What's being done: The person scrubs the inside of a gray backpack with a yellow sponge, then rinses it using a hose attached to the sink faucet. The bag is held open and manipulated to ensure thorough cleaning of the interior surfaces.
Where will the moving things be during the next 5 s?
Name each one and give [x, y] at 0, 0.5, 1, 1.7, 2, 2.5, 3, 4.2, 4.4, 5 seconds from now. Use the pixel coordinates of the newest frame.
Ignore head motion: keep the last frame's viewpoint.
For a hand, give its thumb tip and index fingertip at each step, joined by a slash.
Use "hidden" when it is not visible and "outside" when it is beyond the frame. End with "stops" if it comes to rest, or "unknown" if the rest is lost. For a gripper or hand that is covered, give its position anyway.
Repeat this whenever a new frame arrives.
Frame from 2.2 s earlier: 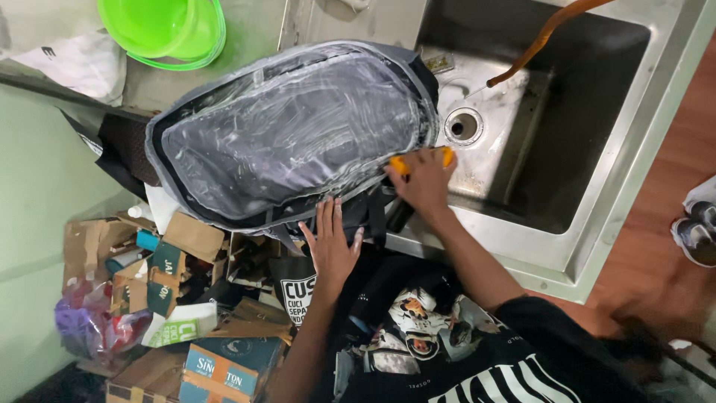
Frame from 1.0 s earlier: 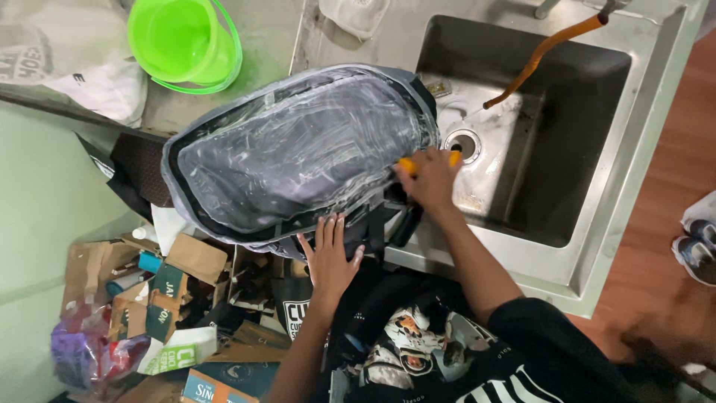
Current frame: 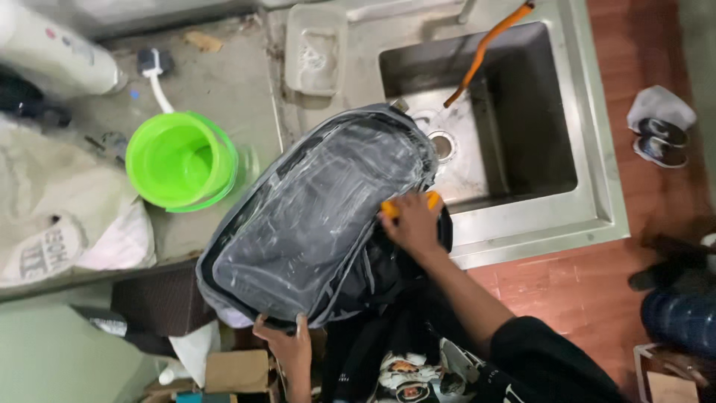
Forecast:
gray backpack: [322, 218] [326, 201] [328, 227] [320, 214] [325, 205] [326, 211] [326, 210] [326, 210] [324, 209] [320, 209]
yellow-orange scrub brush: [409, 205] [430, 181] [327, 40] [395, 145] [313, 287] [319, 299] [314, 311] [328, 293] [418, 196] [422, 176]
left hand: [301, 307]/[269, 312] [303, 297]/[261, 288] [296, 310]/[261, 327] [285, 304]/[274, 298] [293, 321]/[281, 303] [303, 331]/[280, 308] [311, 335]/[287, 306] [298, 341]/[272, 311] [301, 340]/[275, 314] [305, 315]/[276, 306]
right hand: [376, 216]/[390, 208] [395, 198]/[409, 190] [312, 72]/[319, 58] [362, 163]/[376, 153] [302, 314]/[310, 302] [305, 324]/[311, 303] [299, 333]/[309, 318] [309, 313]/[320, 299] [390, 215]/[401, 207] [396, 194]/[411, 187]

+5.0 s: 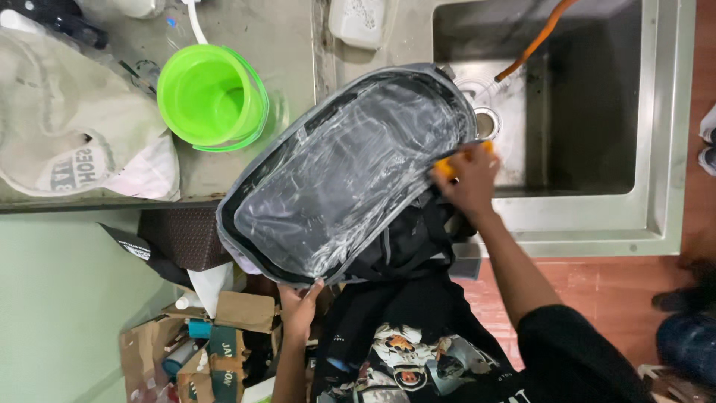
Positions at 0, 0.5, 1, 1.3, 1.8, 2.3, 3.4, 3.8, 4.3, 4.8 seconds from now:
gray backpack: [349, 177] [350, 194] [354, 186] [354, 172] [345, 176] [343, 185] [351, 177] [347, 185] [351, 175] [356, 169]
yellow-orange scrub brush: [463, 159] outside [354, 1] [275, 259] [203, 245] [218, 265] [233, 201] [247, 229] [261, 190] [319, 188]
left hand: [319, 280]/[291, 266] [312, 289]/[279, 291] [306, 287]/[284, 275] [318, 286]/[284, 271] [313, 293]/[287, 276] [302, 300]/[273, 275] [305, 296]/[278, 274] [298, 283]/[265, 275] [295, 280]/[239, 275] [309, 269]/[254, 243]
right hand: [431, 174]/[449, 168] [360, 25]/[367, 10] [357, 64]/[367, 49] [311, 288]/[308, 265] [252, 274]/[244, 254] [242, 279]/[237, 260] [248, 222]/[257, 207] [271, 213]/[287, 174] [260, 209]/[270, 192] [314, 222]/[324, 204]

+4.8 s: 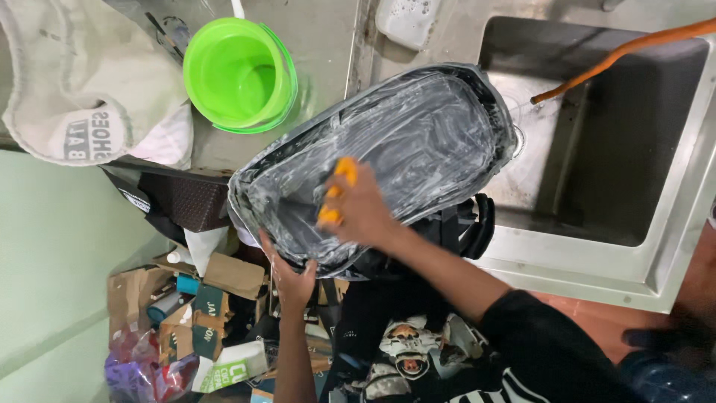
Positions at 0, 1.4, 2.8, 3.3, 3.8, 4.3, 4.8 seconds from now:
gray backpack: [375, 170] [370, 185] [562, 158] [469, 143] [465, 141] [451, 142] [455, 142]
yellow-orange scrub brush: [337, 191] [346, 260] [554, 185] [528, 192] stops
orange faucet hose: [615, 55] [615, 55] [615, 55] [615, 55] [556, 90] [591, 100] [623, 114]
left hand: [311, 262]/[260, 228] [308, 280]/[277, 231] [534, 224]/[511, 140] [441, 173]/[423, 126] [489, 175]/[490, 138] [458, 199]/[456, 167] [459, 197]/[458, 167]
right hand: [325, 219]/[337, 202] [329, 271]/[342, 264] [549, 189]/[550, 188] [540, 179]/[548, 175] [528, 119]/[529, 120] [549, 141]/[541, 145] [544, 149]/[531, 151]

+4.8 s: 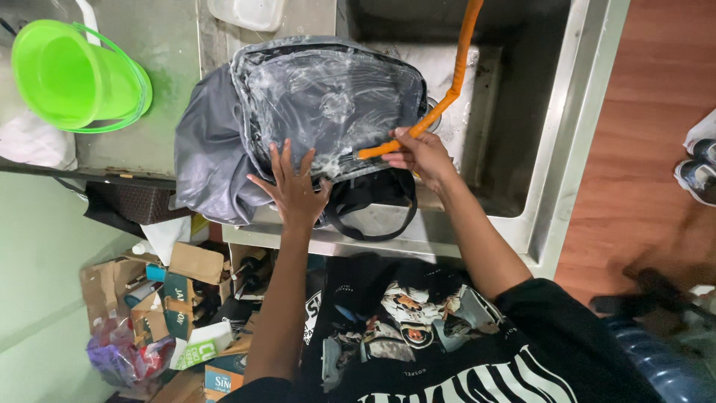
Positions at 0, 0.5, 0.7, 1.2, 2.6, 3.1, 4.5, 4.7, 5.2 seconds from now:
gray backpack: [308, 129] [305, 129] [308, 130] [308, 132] [293, 125] [300, 127] [307, 131] [306, 129] [296, 136]
orange faucet hose: [455, 90] [497, 89] [498, 92] [502, 102] [412, 106] [455, 131] [486, 108] [488, 105] [413, 92]
left hand: [322, 182]/[313, 153] [324, 181]/[319, 154] [356, 180]/[372, 158] [363, 187]/[367, 175] [271, 165]/[241, 140] [331, 181]/[327, 159] [355, 171]/[368, 145] [352, 169]/[363, 143] [288, 155]/[252, 110]
right hand: [396, 130]/[391, 132] [439, 131]/[437, 130] [438, 135]/[437, 135] [440, 145]/[440, 144] [319, 171]/[319, 160] [371, 183]/[372, 175] [427, 144]/[429, 140] [428, 143]/[430, 139] [330, 116]/[330, 110]

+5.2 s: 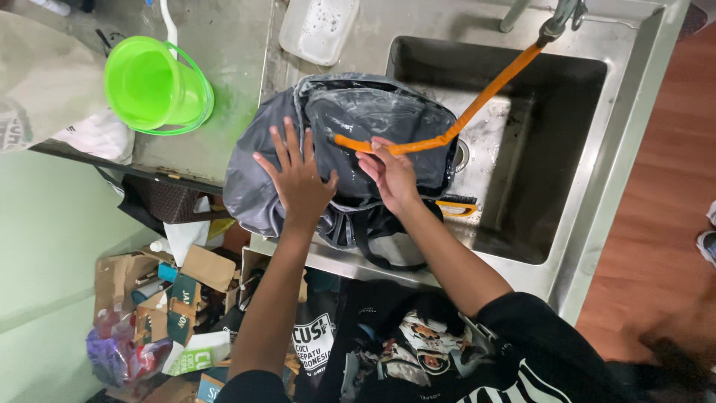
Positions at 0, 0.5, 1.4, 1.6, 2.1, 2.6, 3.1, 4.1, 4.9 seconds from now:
orange faucet hose: [453, 132] [433, 122] [509, 147] [497, 154] [510, 152] [548, 133] [508, 152] [507, 139] [514, 140]
left hand: [330, 175]/[306, 131] [326, 174]/[301, 132] [342, 167]/[355, 134] [383, 155]/[385, 125] [393, 151]/[392, 126] [395, 175]/[379, 111] [379, 203]/[388, 178] [381, 204]/[379, 202] [381, 203]/[380, 201]
right hand: [374, 144]/[373, 139] [345, 125]/[347, 119] [435, 144]/[436, 140] [423, 152]/[424, 147] [438, 142]/[439, 137] [491, 159]/[499, 155] [453, 188]/[458, 184] [473, 192]/[478, 187] [486, 187]/[489, 182]

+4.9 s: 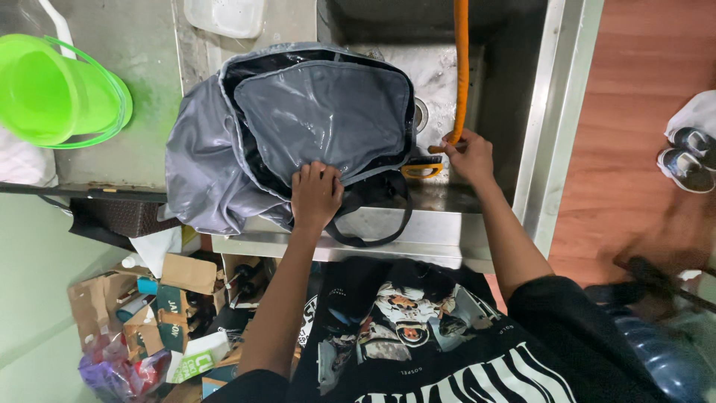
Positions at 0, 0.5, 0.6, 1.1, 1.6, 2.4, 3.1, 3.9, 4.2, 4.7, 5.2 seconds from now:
orange faucet hose: [462, 90] [455, 90] [460, 90] [458, 88] [464, 84] [450, 82] [440, 97] [376, 101] [377, 101] [378, 97] [406, 95]
left hand: [336, 180]/[334, 177] [336, 180]/[334, 178] [336, 180]/[334, 178] [337, 180]/[335, 177] [337, 181]/[335, 178] [336, 181]/[334, 178] [334, 182]/[329, 177] [280, 167]/[260, 137] [279, 168]/[264, 143] stops
right hand: [442, 144]/[444, 138] [438, 145]/[438, 140] [440, 146]/[441, 141] [451, 152]/[449, 144] [459, 145]/[459, 139] [442, 147]/[442, 142] [389, 145]/[392, 141] [295, 133]/[298, 127] [295, 114]/[297, 109] [297, 98]/[300, 94] [334, 77]/[339, 76]

